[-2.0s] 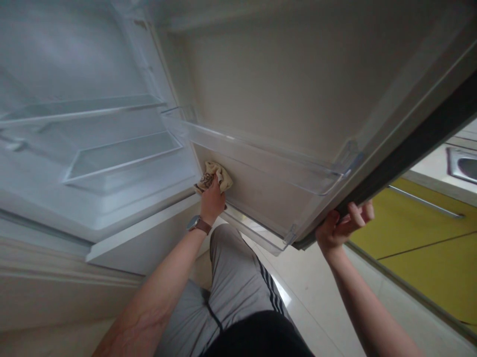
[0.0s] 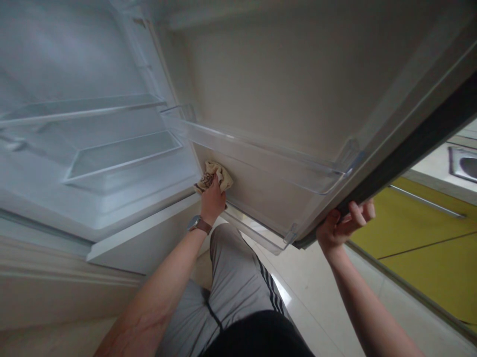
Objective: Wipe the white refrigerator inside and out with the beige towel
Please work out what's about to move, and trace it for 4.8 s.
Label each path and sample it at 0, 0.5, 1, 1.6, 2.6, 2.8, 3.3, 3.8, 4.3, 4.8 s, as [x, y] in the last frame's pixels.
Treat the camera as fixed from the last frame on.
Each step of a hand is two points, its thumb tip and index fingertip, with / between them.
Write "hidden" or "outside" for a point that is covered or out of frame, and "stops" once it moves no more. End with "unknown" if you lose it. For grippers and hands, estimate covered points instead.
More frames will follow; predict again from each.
beige towel with dark print: [216, 178] [216, 177] [216, 177] [241, 195] [239, 202] [264, 214] [256, 192] [301, 210] [298, 215] [295, 213]
white refrigerator door: [299, 102] [299, 103] [299, 104] [298, 104] [290, 102] [293, 103] [289, 100] [283, 97] [281, 100] [286, 102]
left hand: [220, 193]/[217, 173] [220, 193]/[217, 173] [220, 192]/[217, 174] [246, 204]/[244, 206] [236, 206]/[236, 205] [260, 222]/[258, 220] [251, 178]/[251, 171] [294, 224]/[307, 214] [297, 217]/[303, 214] [297, 219]/[304, 209]

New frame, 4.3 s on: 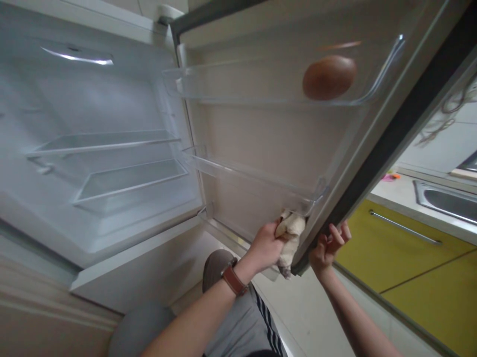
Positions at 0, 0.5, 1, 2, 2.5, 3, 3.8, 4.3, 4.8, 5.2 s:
beige towel with dark print: [290, 236] [287, 235] [259, 221] [206, 191] [205, 188] [205, 184] [289, 231] [193, 185] [187, 142] [224, 159]
white refrigerator door: [272, 144] [276, 146] [279, 151] [280, 147] [281, 150] [282, 156] [280, 157] [275, 162] [281, 160] [276, 161]
left hand: [289, 238]/[294, 235] [289, 240]/[295, 231] [244, 191]/[249, 189] [214, 201]/[218, 189] unknown

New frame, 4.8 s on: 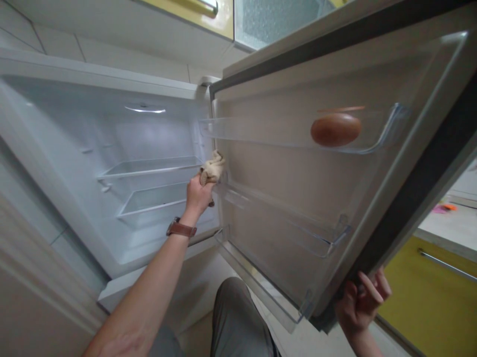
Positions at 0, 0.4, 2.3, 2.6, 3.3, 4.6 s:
beige towel with dark print: [212, 171] [243, 189] [180, 179] [204, 154] hidden [325, 214]
white refrigerator door: [300, 186] [294, 188] [289, 183] [283, 183] [275, 183] [279, 179]
left hand: [216, 179]/[216, 173] [251, 206]/[249, 182] [177, 173]/[176, 166] [203, 167]/[203, 160] unknown
right hand: [344, 281]/[354, 276] [344, 280]/[355, 275] [343, 273]/[350, 268] [343, 281]/[348, 276] [342, 280]/[348, 275] [345, 270]/[351, 263]

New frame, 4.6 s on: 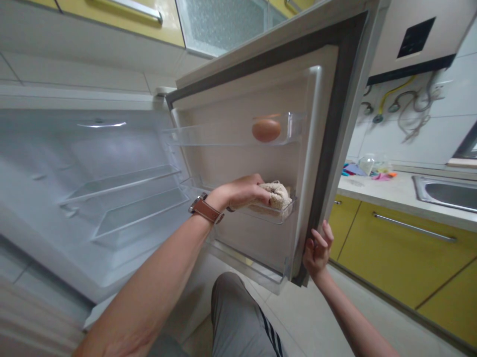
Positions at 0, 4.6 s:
beige towel with dark print: [274, 197] [183, 262]
white refrigerator door: [247, 175] [272, 171]
left hand: [271, 203]/[259, 203] [176, 252]/[185, 250]
right hand: [308, 240]/[310, 233] [312, 229]/[318, 223]

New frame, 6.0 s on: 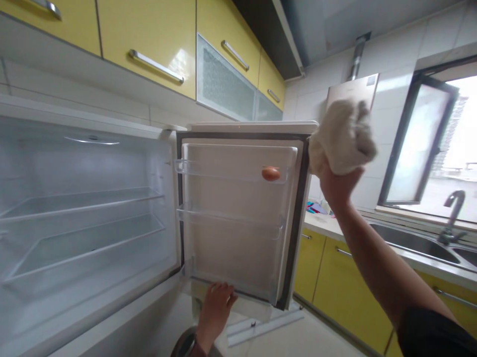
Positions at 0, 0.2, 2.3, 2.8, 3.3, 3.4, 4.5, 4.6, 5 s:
beige towel with dark print: [283, 156] [302, 135] [248, 330] [148, 262] [152, 173] [166, 173] [204, 162] [214, 161] [228, 162]
white refrigerator door: [237, 210] [238, 209] [242, 211] [242, 211] [242, 215] [242, 216] [244, 217] [245, 216] [248, 216]
left hand: [234, 296]/[236, 295] [234, 296]/[236, 294] [229, 355]/[240, 333] [140, 255]/[141, 248] [155, 163]/[152, 164] [166, 156]/[166, 160] [201, 161]/[195, 164] [208, 160]/[201, 165] [224, 159]/[215, 165]

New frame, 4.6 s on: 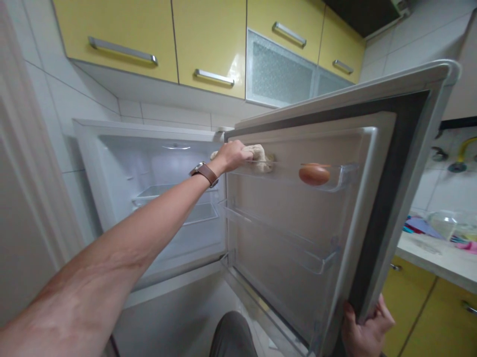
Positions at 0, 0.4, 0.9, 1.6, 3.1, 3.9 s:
beige towel with dark print: [256, 158] [269, 159] [249, 156] stops
white refrigerator door: [289, 220] [293, 220] [292, 220] [296, 218] [299, 216] hidden
left hand: [249, 157]/[243, 162] [265, 155]/[255, 162] [245, 155]/[237, 160] stops
right hand: [344, 303]/[383, 296] [345, 303]/[385, 298] [344, 309]/[381, 300] [347, 305]/[373, 293] [346, 308]/[379, 297] unknown

